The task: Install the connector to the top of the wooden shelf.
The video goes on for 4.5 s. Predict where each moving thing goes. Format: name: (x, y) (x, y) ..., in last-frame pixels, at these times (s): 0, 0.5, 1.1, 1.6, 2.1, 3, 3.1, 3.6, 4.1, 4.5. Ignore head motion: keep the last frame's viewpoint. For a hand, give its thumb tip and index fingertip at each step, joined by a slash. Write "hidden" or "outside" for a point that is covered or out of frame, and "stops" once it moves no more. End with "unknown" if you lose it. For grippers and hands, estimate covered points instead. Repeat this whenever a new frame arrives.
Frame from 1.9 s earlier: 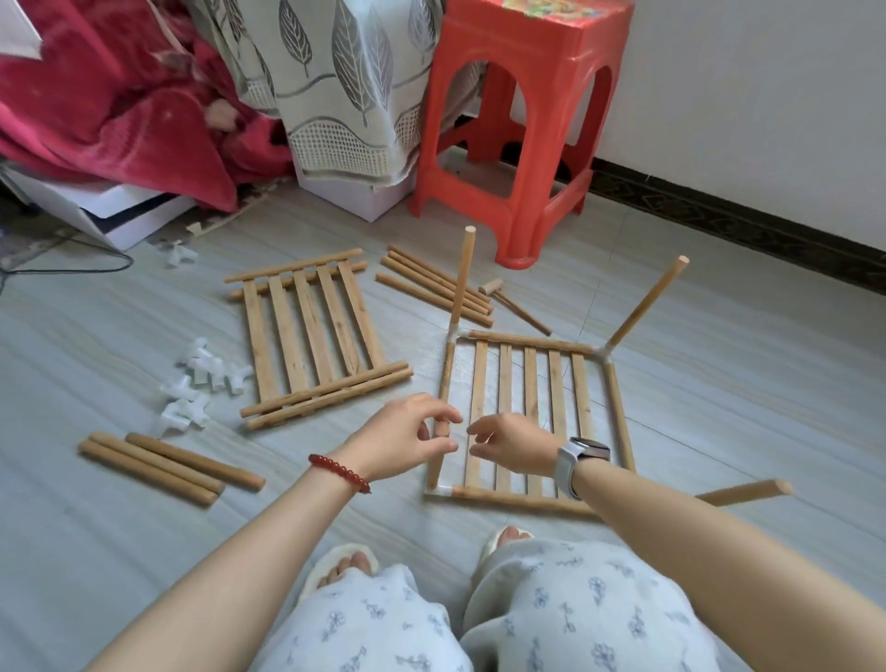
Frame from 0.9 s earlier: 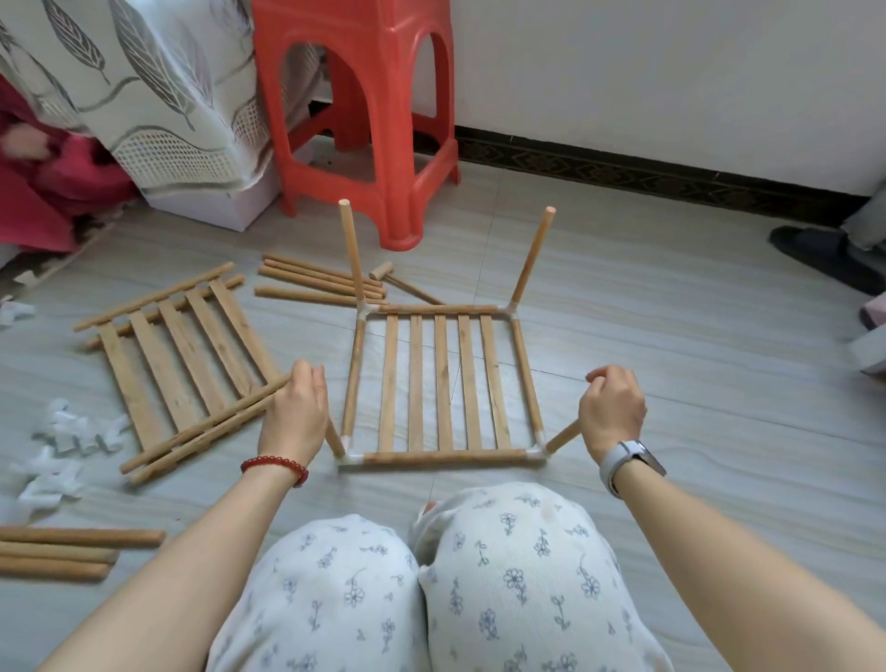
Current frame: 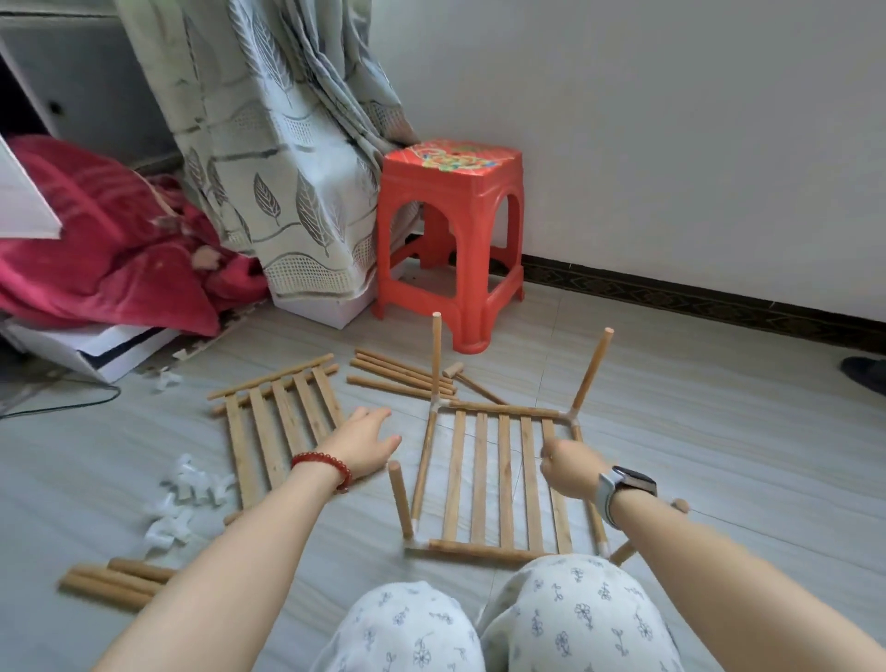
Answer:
white plastic connector: hidden hidden hidden hidden (320, 382) (709, 388) (746, 422) (704, 490) (694, 485) (683, 475)
white plastic connector: hidden hidden hidden (191, 514) (309, 400) (614, 371) (627, 391) (629, 448) (622, 448) (614, 445)
left hand: (401, 430)/(390, 403) (182, 447)/(190, 440) (193, 526)/(163, 498) (206, 517)/(192, 501) (321, 412)/(326, 372) (616, 389)/(625, 347) (631, 408)/(637, 373) (633, 460)/(629, 435) (626, 462)/(619, 437) (617, 459)/(609, 434)
right hand: (550, 453)/(545, 457) (274, 405)/(263, 406) (278, 463)/(272, 463) (278, 460)/(271, 463) (309, 375)/(322, 374) (695, 411)/(683, 380) (720, 438)/(710, 399) (699, 469)/(707, 458) (692, 467)/(677, 459) (676, 461)/(672, 453)

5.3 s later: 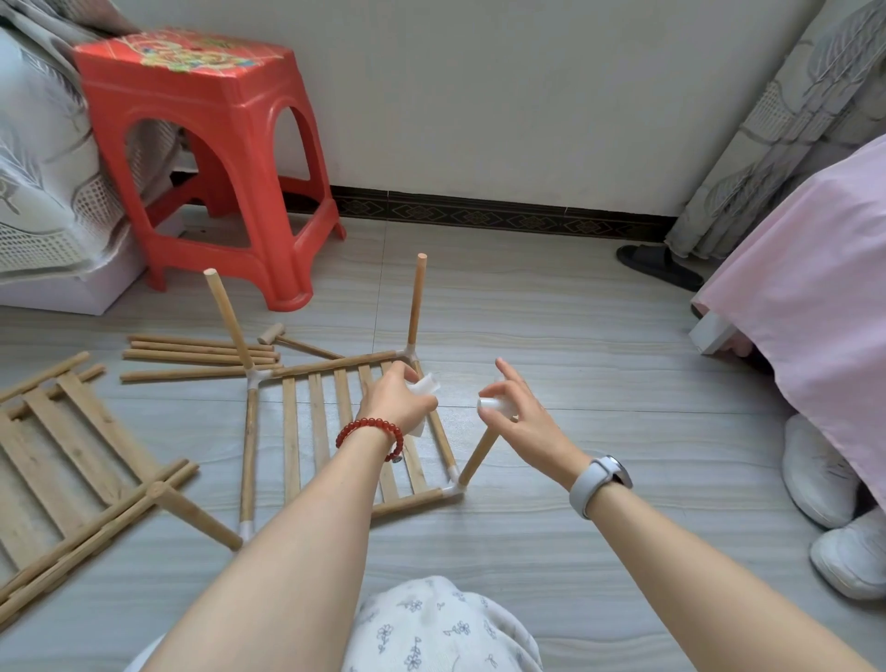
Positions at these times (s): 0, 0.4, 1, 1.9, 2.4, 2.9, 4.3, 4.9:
white plastic connector: (496, 407) (489, 402) (502, 405) (513, 403) (504, 398) (512, 415) (500, 402) (500, 402)
white plastic connector: (424, 385) (417, 384) (416, 380) (412, 384) (411, 383) (421, 381) (159, 442) (142, 492)
white plastic connector: hidden hidden hidden hidden hidden hidden (116, 549) (99, 580)
left hand: (427, 396)/(417, 375) (421, 394)/(410, 373) (420, 391)/(409, 371) (418, 393)/(406, 373) (415, 393)/(406, 372) (425, 393)/(416, 366) (155, 461)/(161, 437) (126, 478)/(138, 449)
right hand: (481, 404)/(477, 393) (497, 376)/(492, 402) (488, 390)/(480, 391) (512, 410)/(512, 374) (501, 401)/(497, 364) (514, 385)/(507, 401) (193, 429)/(184, 457) (168, 489)/(172, 480)

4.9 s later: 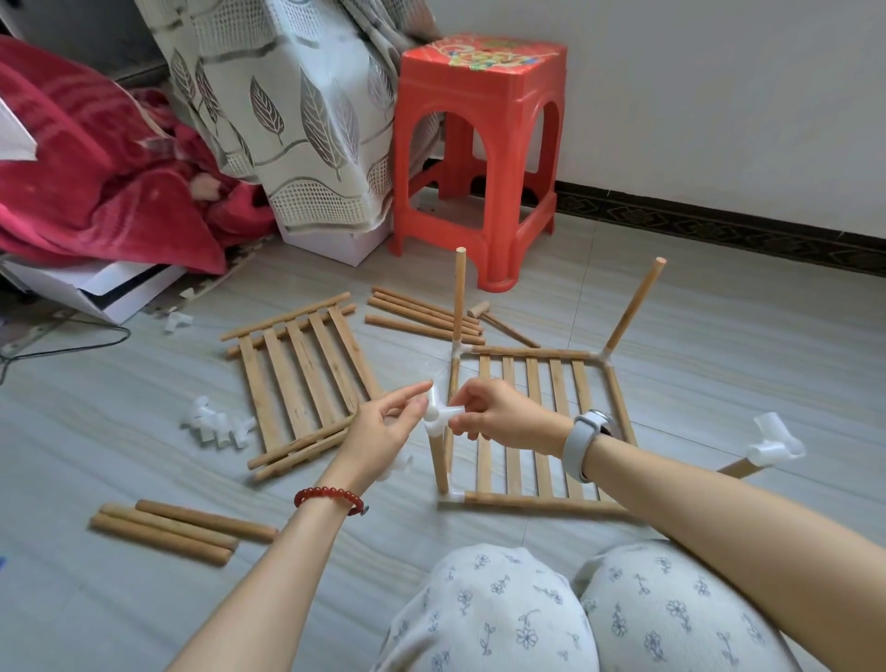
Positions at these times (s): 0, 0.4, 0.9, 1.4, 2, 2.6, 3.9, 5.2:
white plastic connector: (397, 467) (419, 475) (391, 415) (567, 302) (651, 258) (678, 257) (674, 261) hidden
left hand: (424, 397)/(433, 378) (441, 408)/(450, 392) (392, 360)/(405, 346) (530, 261)/(552, 268) (592, 233)/(606, 247) (644, 269)/(645, 258) (663, 245)/(668, 244) (225, 435)/(225, 413)
right hand: (446, 416)/(446, 410) (461, 416)/(458, 403) (482, 391)/(472, 393) (568, 313)/(588, 279) (652, 266)/(648, 253) (684, 254)/(673, 250) (683, 254)/(677, 263) (308, 366)/(302, 363)

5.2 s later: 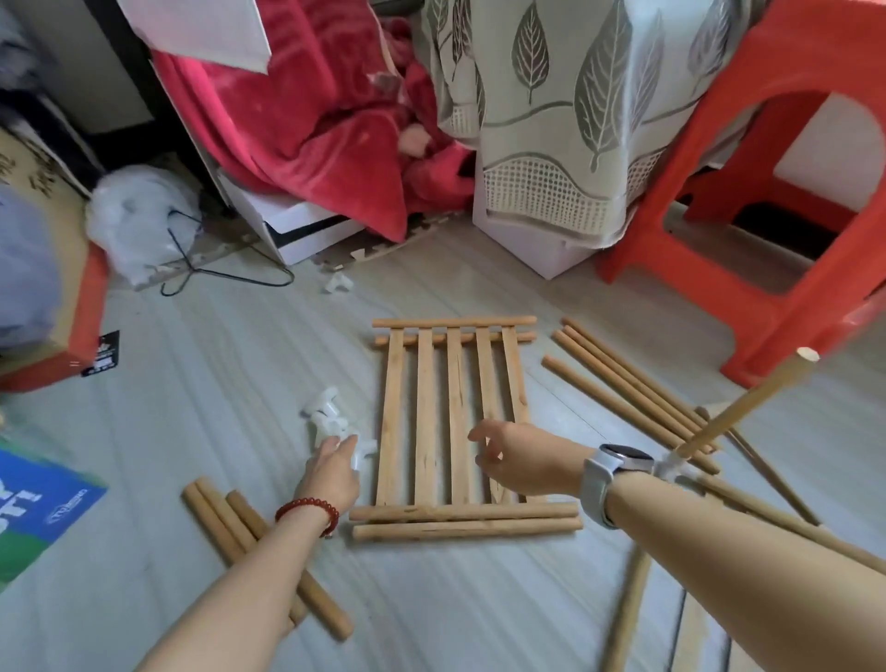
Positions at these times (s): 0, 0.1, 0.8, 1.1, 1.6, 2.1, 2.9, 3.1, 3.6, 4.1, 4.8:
white plastic connector: hidden hidden (520, 384) (736, 322) (840, 337) (829, 340) (825, 325) (830, 325) (835, 347) (827, 354) (817, 346)
left hand: (345, 467)/(354, 432) (345, 459)/(365, 423) (515, 388)/(509, 371) (709, 349)/(716, 316) (777, 369)/(787, 352) (796, 362)/(822, 347) (802, 311)/(817, 292) (808, 301)/(821, 293) (815, 330)/(829, 318) (794, 330)/(827, 335) (758, 335)/(758, 346)
right hand: (476, 448)/(467, 431) (476, 441)/(469, 427) (536, 365)/(521, 386) (750, 317)/(722, 306) (851, 346)/(840, 318) (837, 349)/(833, 331) (856, 324)/(852, 309) (843, 333)/(849, 323) (819, 364)/(839, 363) (814, 369)/(848, 310) (799, 357)/(821, 325)

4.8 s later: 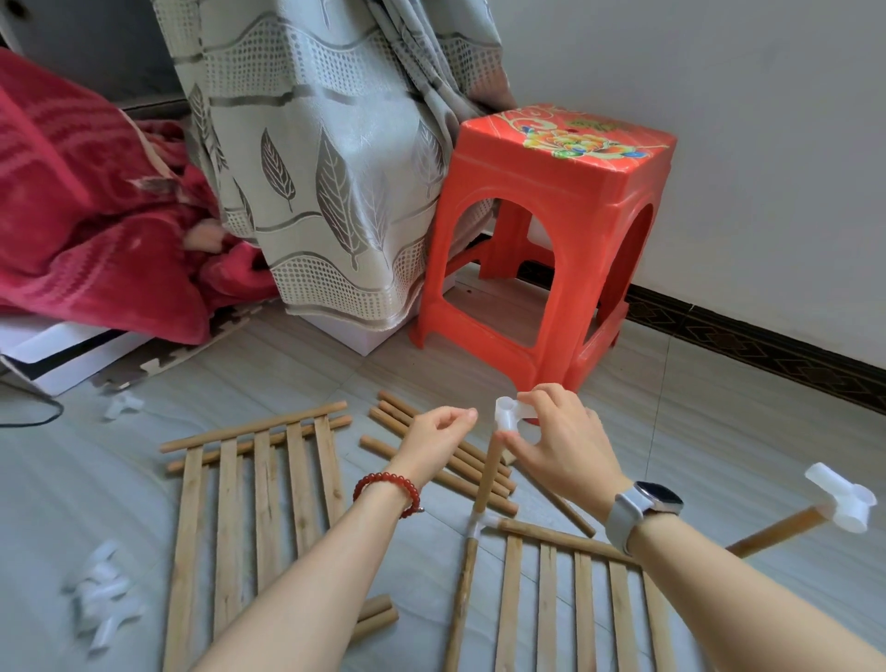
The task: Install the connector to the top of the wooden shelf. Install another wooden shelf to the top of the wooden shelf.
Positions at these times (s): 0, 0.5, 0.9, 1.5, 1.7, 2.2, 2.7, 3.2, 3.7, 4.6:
slatted wooden shelf panel: (263, 515) (263, 515) (259, 532) (229, 500) (237, 466) (646, 516) (752, 603) (731, 632) (728, 624) (722, 656)
left hand: (474, 409)/(480, 417) (338, 619)/(339, 595) (334, 642)/(328, 615) (273, 531)/(291, 502) (279, 527)/(300, 493) outside outside outside outside outside
right hand: (498, 427)/(516, 392) (440, 546)/(421, 533) (473, 586)/(456, 576) (499, 600)/(481, 603) (520, 621)/(490, 631) outside outside outside outside outside

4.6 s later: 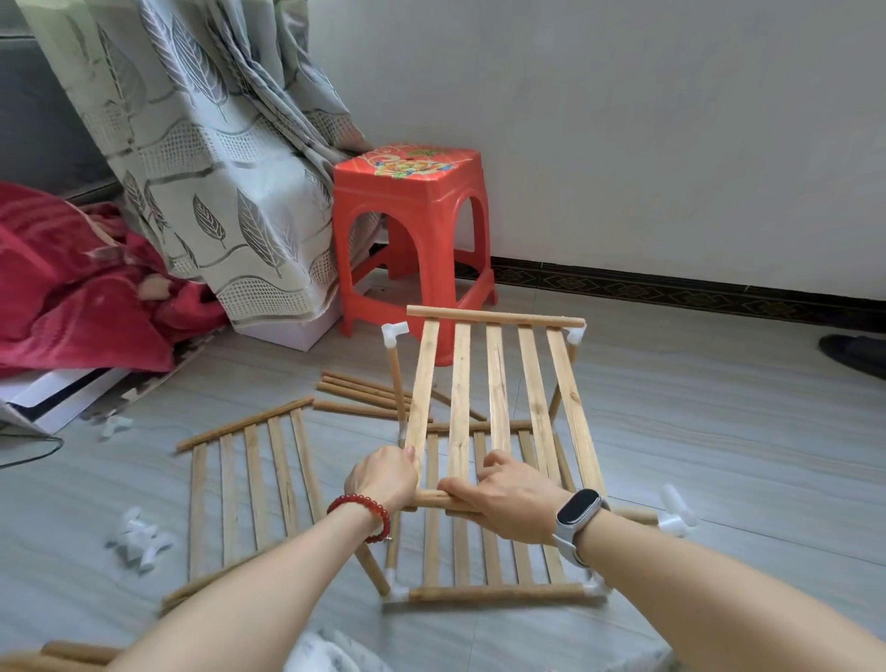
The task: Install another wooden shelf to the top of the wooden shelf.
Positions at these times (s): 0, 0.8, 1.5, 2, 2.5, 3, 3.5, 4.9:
white plastic connector: (676, 513) (676, 513) (676, 513) (676, 513) (676, 513) (676, 513) (676, 513) (637, 492)
white plastic connector: hidden (369, 520) (369, 498) (366, 499) (362, 499) (371, 499) hidden (354, 507)
slatted wooden shelf panel: (498, 402) (497, 401) (492, 396) (494, 414) (487, 408) (484, 405) (456, 402) (468, 405)
left hand: (404, 438)/(400, 462) (380, 534)/(388, 513) (381, 510)/(394, 485) (368, 468)/(374, 469) (364, 462)/(370, 470) (369, 462)/(377, 469) (381, 480)/(384, 483) (579, 505)/(585, 458)
right hand: (453, 502)/(443, 482) (480, 483)/(455, 476) (475, 480)/(446, 471) (488, 503)/(456, 490) (482, 503)/(451, 488) (476, 505)/(446, 489) (448, 484)/(424, 451) (625, 448)/(626, 470)

